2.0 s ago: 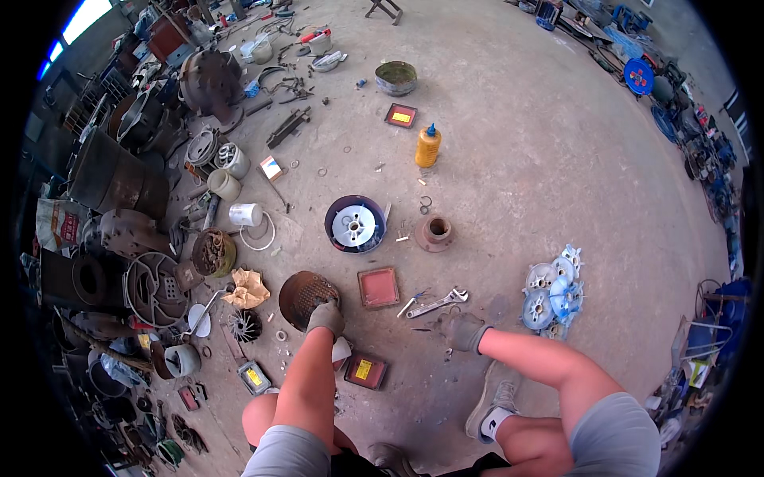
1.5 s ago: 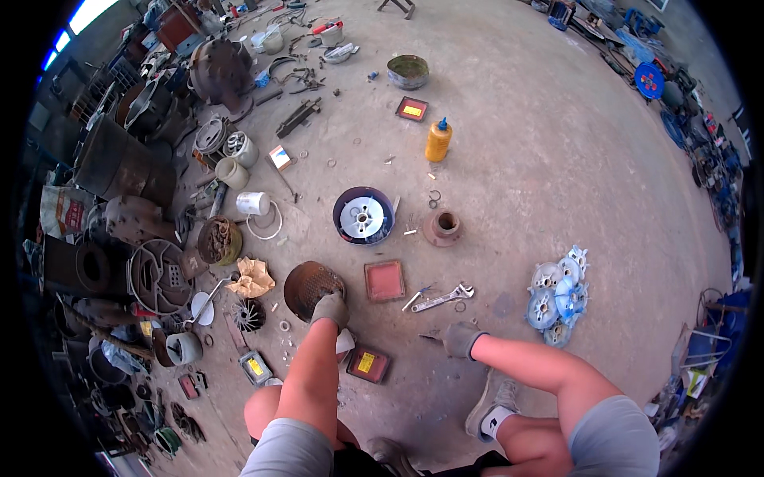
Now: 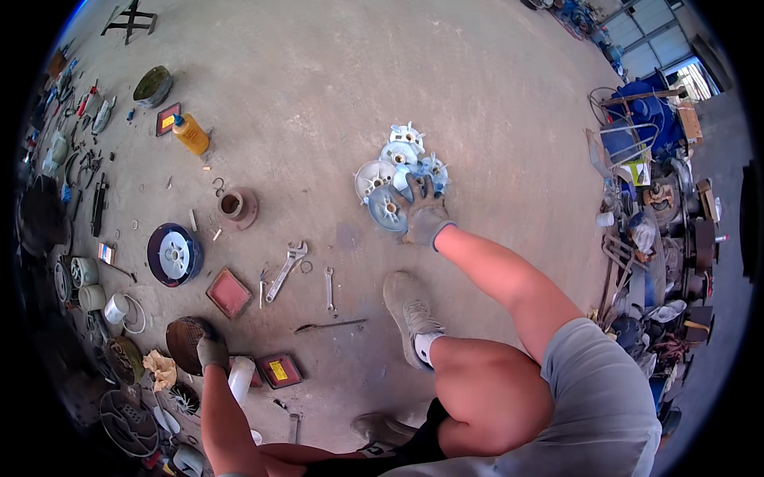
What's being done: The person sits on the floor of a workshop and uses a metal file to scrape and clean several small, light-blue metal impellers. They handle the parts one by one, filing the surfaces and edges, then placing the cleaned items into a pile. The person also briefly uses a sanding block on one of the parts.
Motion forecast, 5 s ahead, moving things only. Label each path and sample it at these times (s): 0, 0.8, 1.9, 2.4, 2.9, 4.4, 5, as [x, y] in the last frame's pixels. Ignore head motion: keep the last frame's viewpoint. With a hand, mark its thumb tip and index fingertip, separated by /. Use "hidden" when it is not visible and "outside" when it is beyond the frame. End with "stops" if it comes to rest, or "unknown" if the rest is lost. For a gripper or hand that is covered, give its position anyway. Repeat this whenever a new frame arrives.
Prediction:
stack of light-blue impellers: [414, 181] [454, 216] [352, 280] [365, 246] [377, 193] [329, 282] [314, 312]
gray-blue disc impeller: [388, 209] [388, 209] [388, 209] [388, 209] [388, 209] [423, 228] [441, 212]
left hand: [219, 333]/[216, 336] [231, 336]/[201, 325] [334, 281]/[335, 272] [351, 248]/[350, 238] [374, 188]/[358, 190] [303, 298]/[310, 282] [286, 324]/[295, 308]
right hand: [404, 239]/[393, 188] [485, 224]/[470, 211] [377, 280]/[365, 255] [432, 182]/[453, 185] [423, 158]/[424, 161] [423, 213]/[426, 206] [432, 183]/[441, 192]

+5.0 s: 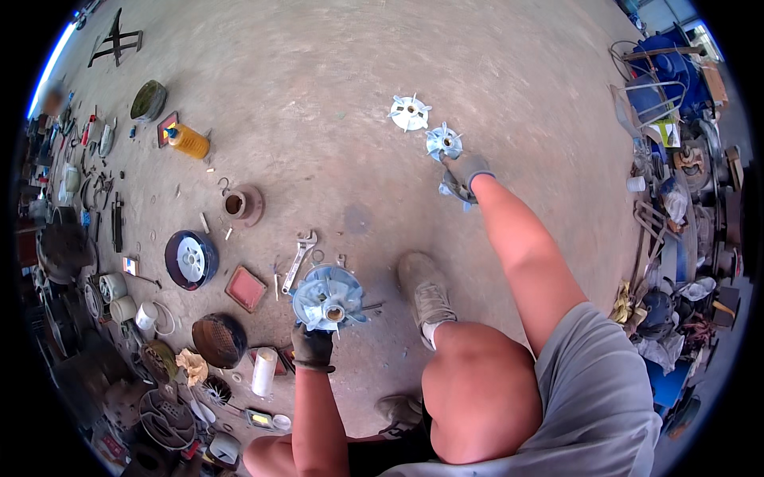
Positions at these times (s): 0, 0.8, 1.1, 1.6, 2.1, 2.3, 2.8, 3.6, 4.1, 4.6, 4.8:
stack of light-blue impellers: [330, 301] [342, 288] [334, 285] [156, 414] hidden hidden hidden hidden hidden hidden hidden
bunch of small pale impellers: [443, 143] [403, 110] [425, 105] [668, 332] hidden hidden hidden hidden hidden hidden hidden
gray-blue disc impeller: [457, 187] [441, 159] [472, 156] [548, 119] [693, 59] hidden hidden hidden hidden hidden hidden
left hand: [303, 313]/[313, 297] [323, 305]/[324, 292] [309, 303]/[309, 290] [133, 444]/[145, 404] unknown
right hand: [448, 155]/[459, 163] [421, 125]/[424, 120] [446, 127]/[450, 122] [678, 357]/[679, 352] unknown

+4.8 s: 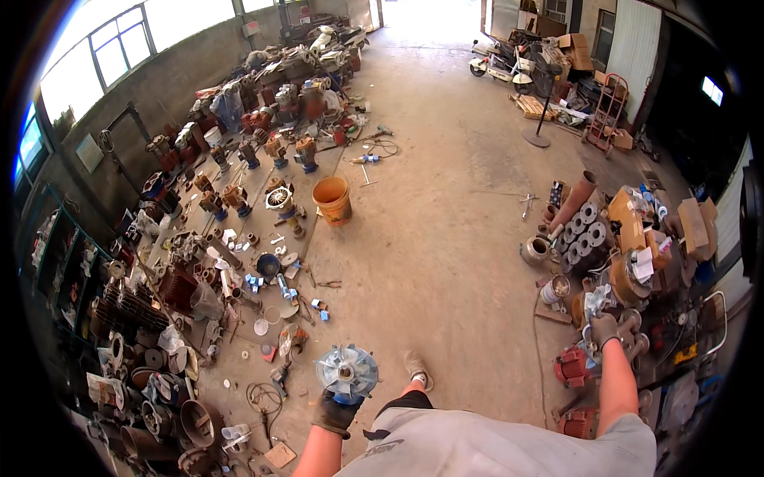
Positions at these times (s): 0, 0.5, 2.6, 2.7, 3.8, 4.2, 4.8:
stack of light-blue impellers: [347, 372] [354, 210] [245, 127] [243, 128] [219, 163] [225, 178] [226, 181]
bunch of small pale impellers: [592, 334] hidden [317, 109] [317, 111] [226, 147] [229, 165] [237, 175]
gray-blue disc impeller: hidden hidden [319, 102] [320, 103] [230, 137] [231, 163] [237, 180]
left hand: [333, 378]/[348, 364] [342, 222]/[354, 217] [244, 129]/[246, 131] [238, 132]/[241, 133] [215, 166]/[217, 169] [221, 183]/[223, 184] [225, 182]/[222, 187]
right hand: [593, 328]/[592, 328] [517, 332]/[521, 335] [318, 105]/[321, 106] [317, 109]/[320, 111] [226, 142]/[228, 145] [229, 163]/[230, 165] [236, 175]/[238, 176]

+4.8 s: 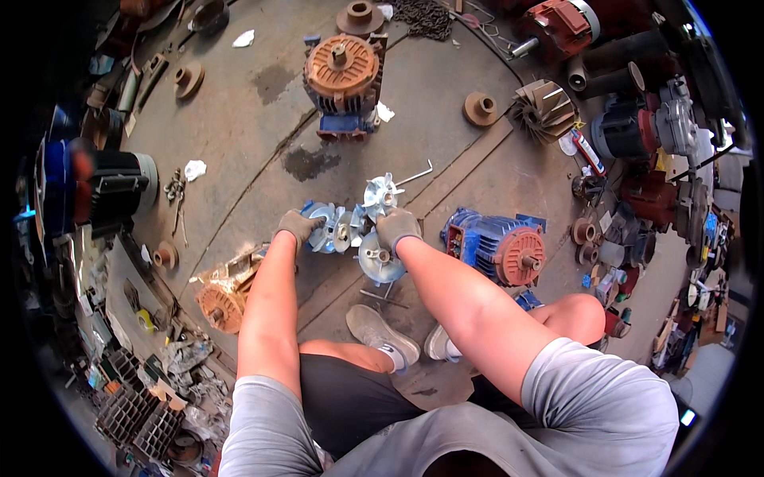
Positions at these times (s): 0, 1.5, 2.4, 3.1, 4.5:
stack of light-blue impellers: [331, 228] [277, 188] stops
bunch of small pale impellers: [381, 196] [350, 176] stops
gray-blue disc impeller: [381, 258] [519, 258] [517, 255] [472, 301] hidden
left hand: [324, 221]/[306, 222] [514, 287]/[523, 246] [507, 282]/[521, 246] [552, 265]/[543, 240] [549, 266]/[550, 254]
right hand: [382, 221]/[386, 221] [548, 274]/[543, 265] [534, 278]/[538, 260] [646, 331]/[649, 318] [558, 309]/[565, 308]

